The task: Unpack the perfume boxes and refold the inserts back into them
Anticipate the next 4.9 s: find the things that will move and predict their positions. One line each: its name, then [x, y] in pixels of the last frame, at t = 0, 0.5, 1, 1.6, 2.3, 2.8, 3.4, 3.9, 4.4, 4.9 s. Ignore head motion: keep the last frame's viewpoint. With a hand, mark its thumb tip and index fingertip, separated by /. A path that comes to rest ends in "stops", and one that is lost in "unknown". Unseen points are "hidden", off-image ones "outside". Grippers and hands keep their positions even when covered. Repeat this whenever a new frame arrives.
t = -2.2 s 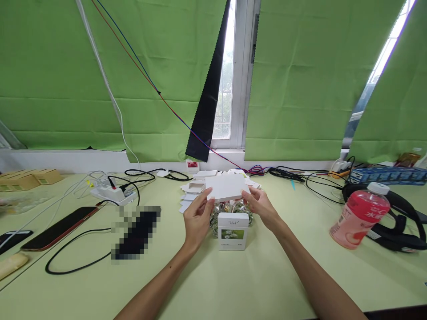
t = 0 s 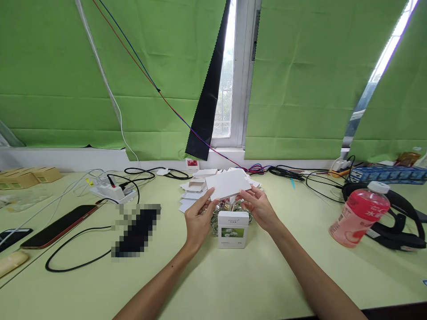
right hand: [242, 192]/[239, 186] [242, 190]/[239, 189] [242, 190]/[240, 191] [242, 191]/[240, 190] [242, 190]/[240, 190] [242, 191]/[241, 191] [240, 190]/[241, 185] [238, 191]/[237, 197] [237, 192]/[235, 200] [238, 191]/[238, 197]

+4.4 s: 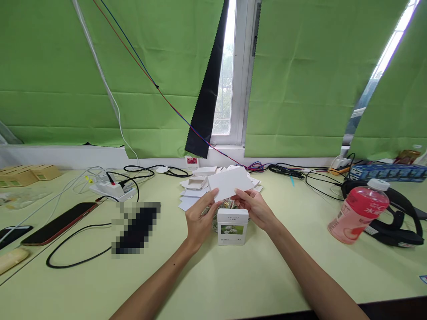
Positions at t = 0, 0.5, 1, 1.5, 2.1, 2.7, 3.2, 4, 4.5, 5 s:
white folded cardboard insert: [230, 182] [231, 182] [233, 181] [240, 177] [245, 174] [244, 175] stops
white perfume box with green picture: [232, 228] [232, 228] [232, 228] [232, 228] [234, 229] [237, 230] [243, 229] [243, 228] [243, 227] [248, 232]
left hand: [219, 203]/[217, 190] [221, 202]/[218, 189] [219, 201]/[219, 187] [212, 201]/[215, 190] [229, 219]/[230, 211] [230, 225]/[236, 219] [230, 226]/[243, 224] [232, 217]/[241, 215] [232, 219]/[237, 210] [247, 246]/[251, 220]
right hand: [236, 190]/[234, 197] [238, 189]/[237, 194] [239, 188]/[238, 192] [245, 184]/[244, 188] [247, 184]/[248, 185] [247, 185]/[248, 184] [246, 185]/[248, 185] [244, 187]/[246, 187] stops

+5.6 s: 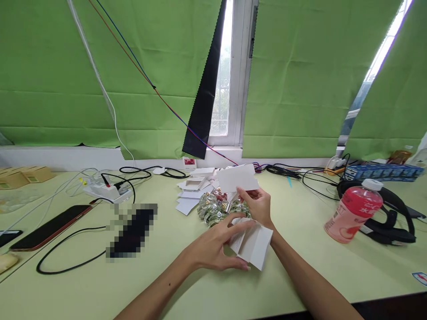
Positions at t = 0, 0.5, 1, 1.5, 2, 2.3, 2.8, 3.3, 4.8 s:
white folded cardboard insert: [237, 179] [243, 176] [244, 176] [240, 177] [228, 185] [228, 185] [229, 185] [229, 185] [226, 189]
white perfume box with green picture: [247, 242] [240, 235] [206, 193] [204, 195] [202, 197] [203, 198] [204, 198] [204, 198] [208, 200]
left hand: [248, 273]/[256, 224] [247, 264]/[238, 211] [215, 201]/[195, 179] [209, 202]/[200, 183] [209, 203]/[200, 184] [215, 203]/[201, 182] [217, 203]/[202, 182] [216, 204]/[203, 182] [216, 206]/[207, 185]
right hand: [239, 188]/[241, 191] [244, 185]/[247, 189] [245, 185]/[246, 189] [244, 185]/[243, 190] [234, 195]/[233, 198] [235, 194]/[234, 197] [235, 195]/[234, 199] [234, 196]/[235, 200] [222, 207]/[226, 209]

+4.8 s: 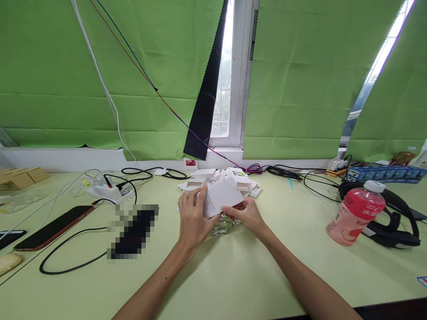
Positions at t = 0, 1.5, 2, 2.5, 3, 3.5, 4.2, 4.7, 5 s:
right hand: [223, 208]/[227, 210] [229, 201]/[230, 204] [226, 204]/[230, 210] [221, 210]/[225, 213] [225, 205]/[228, 205] [226, 207]/[226, 213] [223, 211]/[224, 216] [220, 218]/[217, 212] [221, 218]/[216, 215]

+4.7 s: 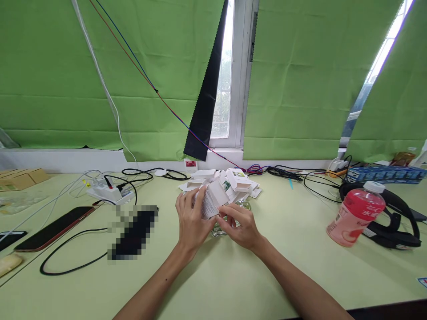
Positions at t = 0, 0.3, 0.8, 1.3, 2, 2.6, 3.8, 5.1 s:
white perfume box with green picture: [211, 201] [213, 200] [215, 201] [217, 202] [220, 211] [224, 209] [269, 197] [265, 207]
left hand: [215, 209]/[207, 187] [215, 208]/[207, 187] [215, 208]/[210, 191] [219, 210]/[208, 194] [228, 219]/[218, 202] [227, 220]/[219, 199] [221, 213]/[221, 198] [221, 213]/[225, 207]
right hand: [221, 218]/[217, 213] [221, 219]/[216, 215] [216, 222]/[217, 217] [232, 206]/[239, 198] [229, 208]/[233, 222] [234, 207]/[230, 214] [274, 192]/[271, 198] [267, 221]/[272, 214]

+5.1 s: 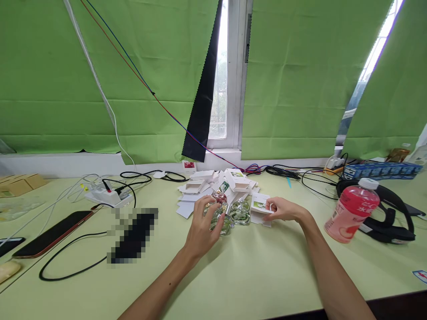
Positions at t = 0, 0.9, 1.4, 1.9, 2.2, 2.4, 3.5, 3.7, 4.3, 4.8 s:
white perfume box with green picture: [233, 185] [233, 185] [233, 185] [233, 185] [233, 185] [233, 184] [231, 187] [220, 186] [222, 192] [219, 191]
left hand: [220, 214]/[223, 207] [227, 226]/[231, 227] [241, 247]/[232, 257] [242, 253]/[234, 261] [241, 252]/[234, 261] [240, 253]/[233, 261] [229, 228]/[232, 218] [218, 216]/[214, 199] [211, 204]/[212, 190] [212, 204]/[214, 194]
right hand: [265, 220]/[270, 213] [254, 197]/[260, 203] [249, 199]/[254, 205] [248, 192]/[247, 194] [245, 190]/[241, 187] [241, 191]/[238, 189] [238, 192]/[235, 196] [232, 203]/[226, 205] [227, 213]/[216, 217] [226, 213]/[216, 216]

